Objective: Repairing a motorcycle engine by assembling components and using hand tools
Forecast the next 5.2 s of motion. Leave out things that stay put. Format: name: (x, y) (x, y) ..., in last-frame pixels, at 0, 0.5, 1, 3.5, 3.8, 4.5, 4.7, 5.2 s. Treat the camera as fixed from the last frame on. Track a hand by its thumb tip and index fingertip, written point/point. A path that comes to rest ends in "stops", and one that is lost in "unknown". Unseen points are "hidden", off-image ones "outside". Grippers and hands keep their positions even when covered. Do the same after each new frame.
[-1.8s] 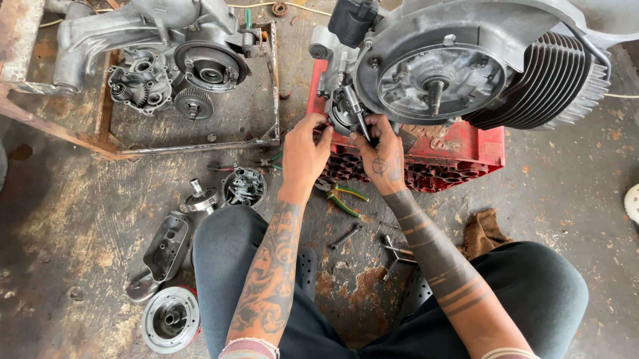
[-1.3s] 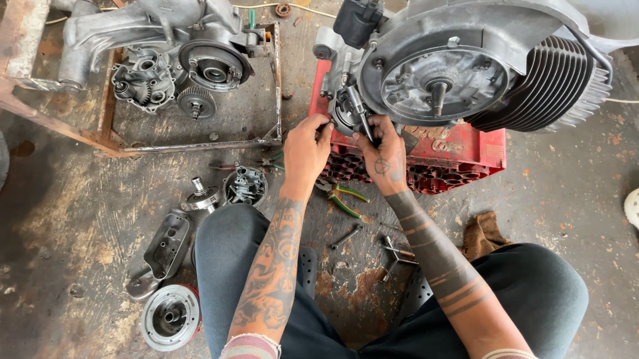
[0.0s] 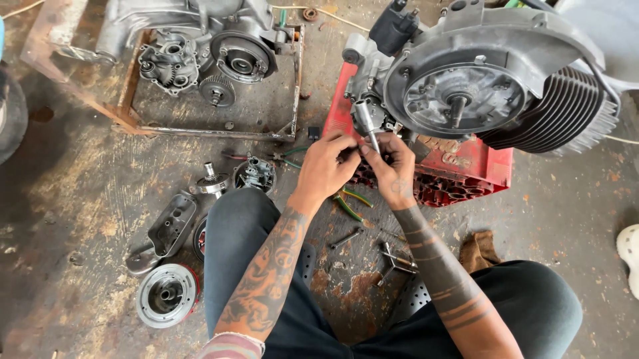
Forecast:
T-handle socket wrench: (370, 130) (376, 136) (409, 140) hidden (320, 168) (336, 154) (330, 165) (324, 167)
small metal nut: hidden (363, 160) (322, 154) (132, 325) (132, 315) hidden hidden hidden
small metal washer: hidden hidden hidden hidden hidden (292, 196) (304, 196) (268, 229)
left hand: (355, 152)/(356, 152) (363, 167)/(367, 156) (326, 158)/(327, 148) (139, 324)/(130, 325) (137, 316)/(128, 317) (290, 219)/(286, 215) (309, 204)/(305, 193) (305, 207)/(307, 200)
right hand: (359, 147)/(366, 144) (367, 157)/(370, 165) (399, 152)/(400, 158) unknown

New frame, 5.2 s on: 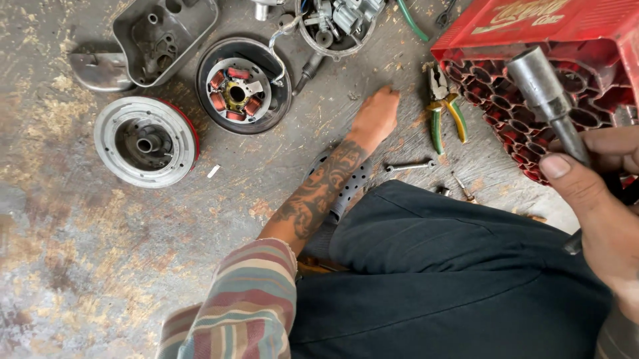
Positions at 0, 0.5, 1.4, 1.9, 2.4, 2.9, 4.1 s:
T-handle socket wrench: (565, 130) (593, 120) (575, 133) (575, 127) outside (433, 166) (437, 194)
small metal washer: (336, 121) (263, 142) (246, 128) hidden hidden hidden hidden
left hand: (387, 108)/(393, 100) (271, 147)/(269, 133) (249, 132)/(247, 124) (243, 133)/(244, 125) (232, 149)/(237, 138) unknown
right hand: (554, 166)/(580, 145) (562, 161)/(559, 161) (569, 157)/(572, 152) (566, 147)/(577, 134) outside (412, 172)/(419, 166) outside

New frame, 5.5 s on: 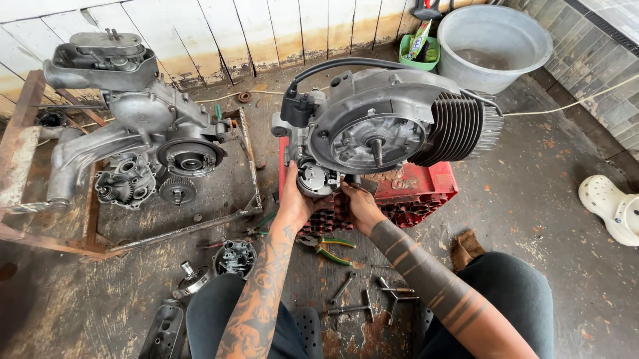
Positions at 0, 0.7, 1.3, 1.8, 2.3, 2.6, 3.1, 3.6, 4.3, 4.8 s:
right hand: (343, 184)/(342, 186) (333, 184)/(344, 174) (344, 163)/(344, 173) (342, 160)/(345, 173) (342, 163)/(347, 174) (345, 166)/(350, 173) (347, 166)/(350, 178) (345, 167)/(347, 181) (344, 164)/(346, 172) (344, 160)/(347, 169)

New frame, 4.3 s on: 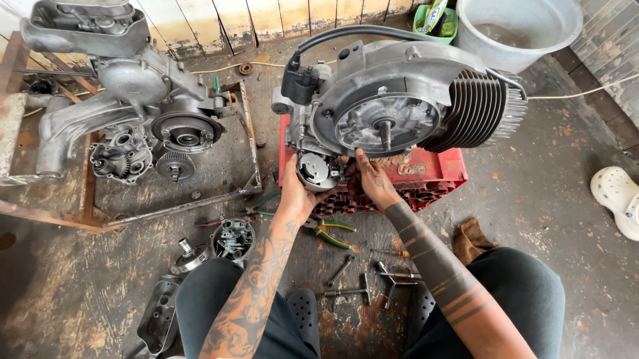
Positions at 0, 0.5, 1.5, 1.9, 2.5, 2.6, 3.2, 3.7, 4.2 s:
left hand: (293, 149)/(316, 156) (293, 145)/(317, 153) (295, 144)/(317, 156) (298, 145)/(316, 157) (297, 143)/(318, 154) (297, 142)/(318, 154) (301, 150)/(314, 156) (299, 152)/(305, 151) (297, 147)/(303, 145)
right hand: (352, 149)/(353, 157) (352, 145)/(354, 154) (329, 181)/(350, 174) (332, 182)/(347, 173) (337, 173)/(349, 167) (336, 172)/(350, 160) (330, 193)/(339, 157) (324, 191)/(331, 156) (322, 187)/(335, 159)

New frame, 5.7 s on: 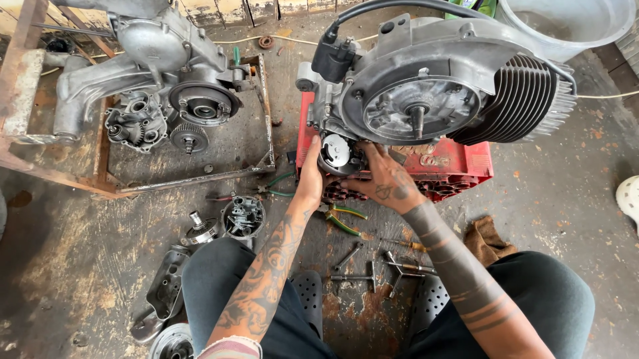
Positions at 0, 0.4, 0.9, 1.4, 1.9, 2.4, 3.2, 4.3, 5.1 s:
left hand: (319, 132)/(339, 138) (321, 138)/(333, 145) (327, 142)/(338, 149) (333, 142)/(341, 149) (330, 139)/(343, 145) (310, 139)/(325, 142) (338, 153)/(338, 137) (331, 143)/(314, 138) (348, 154)/(321, 131)
right hand: (343, 182)/(359, 144) (343, 180)/(356, 149) (348, 181)/(356, 148) (336, 176)/(355, 143) (338, 172)/(359, 138) (338, 175)/(352, 143) (334, 175)/(352, 143) (330, 176)/(342, 143) (332, 171)/(346, 143)

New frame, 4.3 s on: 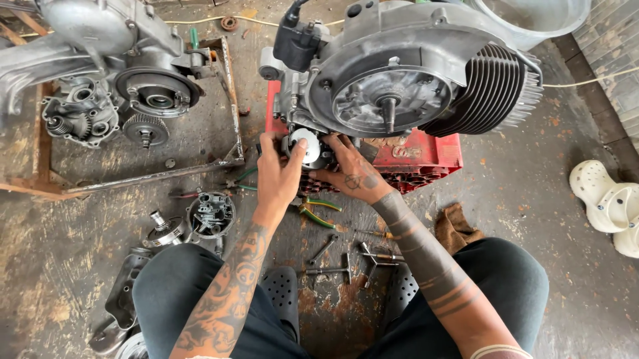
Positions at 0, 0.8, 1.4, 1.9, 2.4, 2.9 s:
left hand: (304, 141)/(286, 135) (322, 153)/(293, 128) (286, 139)/(287, 139) (283, 129)/(285, 145) (278, 125)/(285, 144) (278, 125)/(270, 125)
right hand: (303, 176)/(316, 139) (305, 170)/(320, 139) (325, 147)/(331, 141) (340, 123)/(325, 135) (341, 126)/(326, 142) (338, 131)/(331, 145)

